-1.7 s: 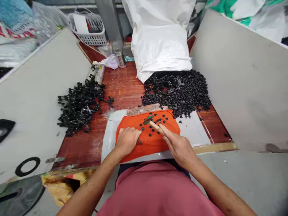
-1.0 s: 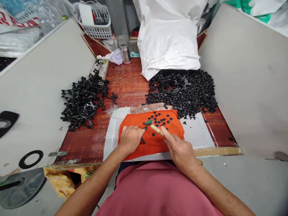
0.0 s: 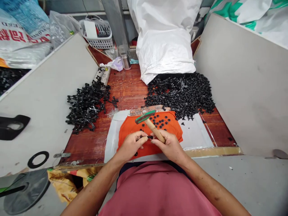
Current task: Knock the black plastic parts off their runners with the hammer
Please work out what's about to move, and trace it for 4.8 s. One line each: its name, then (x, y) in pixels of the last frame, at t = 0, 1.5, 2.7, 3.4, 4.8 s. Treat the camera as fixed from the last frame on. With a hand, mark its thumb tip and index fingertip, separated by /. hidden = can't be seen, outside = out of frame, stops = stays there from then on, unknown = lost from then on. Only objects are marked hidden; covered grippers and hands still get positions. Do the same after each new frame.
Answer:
wooden-handled hammer with green head: (152, 126) (158, 127) (151, 127) (161, 126) (171, 147)
black plastic runner with parts: (146, 139) (136, 123) (135, 127) (154, 144) (150, 140)
left hand: (146, 137)/(147, 139) (139, 126)/(137, 128) (135, 137)/(133, 134) (144, 147)/(146, 134) (148, 132)/(147, 136)
right hand: (153, 139)/(151, 137) (166, 137)/(161, 123) (159, 134)/(154, 123) (158, 144)/(158, 143) (179, 157)/(173, 144)

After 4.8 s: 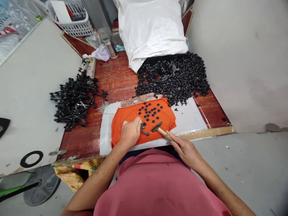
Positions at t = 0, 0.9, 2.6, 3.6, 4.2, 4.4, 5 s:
wooden-handled hammer with green head: (164, 133) (163, 132) (176, 118) stops
black plastic runner with parts: hidden hidden hidden (134, 79) (138, 115) (136, 118) (125, 120)
left hand: (141, 121)/(140, 125) (140, 121)/(140, 125) (100, 78)/(101, 80) (135, 81)/(133, 78) (137, 114)/(136, 116) (136, 116)/(133, 120) (125, 113)/(128, 120)
right hand: (172, 142)/(166, 130) (171, 140)/(163, 129) (180, 124)/(175, 118) (179, 124)/(174, 120) stops

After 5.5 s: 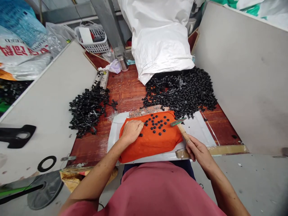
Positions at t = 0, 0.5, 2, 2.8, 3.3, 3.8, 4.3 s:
wooden-handled hammer with green head: (184, 133) (183, 133) (157, 126) (157, 128) (178, 132) stops
black plastic runner with parts: (141, 130) (141, 131) (137, 127) (141, 123) (136, 125) (143, 126) (143, 126)
left hand: (142, 124)/(141, 130) (143, 124)/(141, 130) (129, 119)/(131, 119) (140, 123)/(136, 118) (134, 121)/(134, 127) (142, 120)/(140, 128) (143, 121)/(141, 127)
right hand: (186, 140)/(181, 135) (186, 140)/(181, 135) (165, 133)/(160, 122) (166, 136)/(160, 125) (184, 142)/(180, 131) stops

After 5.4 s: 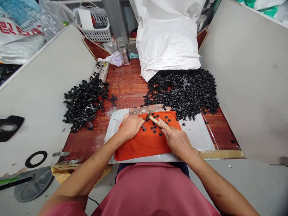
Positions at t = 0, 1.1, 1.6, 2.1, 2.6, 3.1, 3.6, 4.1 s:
wooden-handled hammer with green head: (158, 123) (157, 121) (157, 121) (160, 121) (181, 134) (179, 136) (179, 136) (169, 123)
black plastic runner with parts: (144, 125) (137, 123) (138, 123) (138, 123) (137, 122) (146, 122) (148, 122) (149, 122)
left hand: (143, 120)/(141, 126) (141, 117)/(136, 115) (142, 118)/(136, 116) unknown
right hand: (165, 130)/(160, 118) (165, 129)/(160, 117) (164, 128)/(160, 116) (168, 129)/(162, 117) (187, 145)/(183, 134) (185, 146)/(180, 135) (185, 146)/(181, 136) (177, 132)/(172, 121)

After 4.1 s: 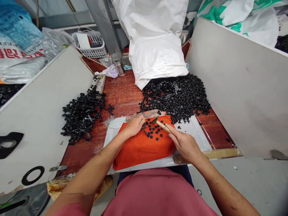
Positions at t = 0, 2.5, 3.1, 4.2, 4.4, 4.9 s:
wooden-handled hammer with green head: (163, 127) hidden (180, 134) stops
left hand: (144, 120)/(142, 123) (170, 105)/(178, 109) (168, 94)/(169, 93) (143, 134)/(143, 136) (142, 137)/(143, 137) (144, 135)/(144, 136)
right hand: (172, 135)/(167, 124) (185, 142)/(181, 135) stops

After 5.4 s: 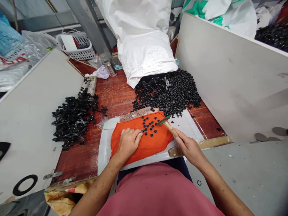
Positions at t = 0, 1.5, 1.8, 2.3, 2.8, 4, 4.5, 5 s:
wooden-handled hammer with green head: (170, 128) (165, 130) (166, 133) (166, 133) (165, 134) (157, 131) (151, 133) (162, 123)
black plastic runner with parts: (142, 131) (138, 132) (139, 133) (139, 132) (140, 132) (141, 133) (140, 132) (131, 134)
left hand: (141, 133)/(140, 135) (139, 132)/(139, 137) (140, 133)/(139, 138) (140, 133)/(140, 136) (141, 133)/(139, 138) (141, 134)/(140, 137) (142, 133)/(140, 136) (134, 128)/(136, 132)
right hand: (175, 137)/(171, 128) (171, 139)/(166, 129) (172, 142)/(168, 132) (172, 142)/(168, 132) (171, 143)/(166, 132) (166, 140)/(160, 128) (162, 140)/(155, 129) (161, 135)/(158, 128)

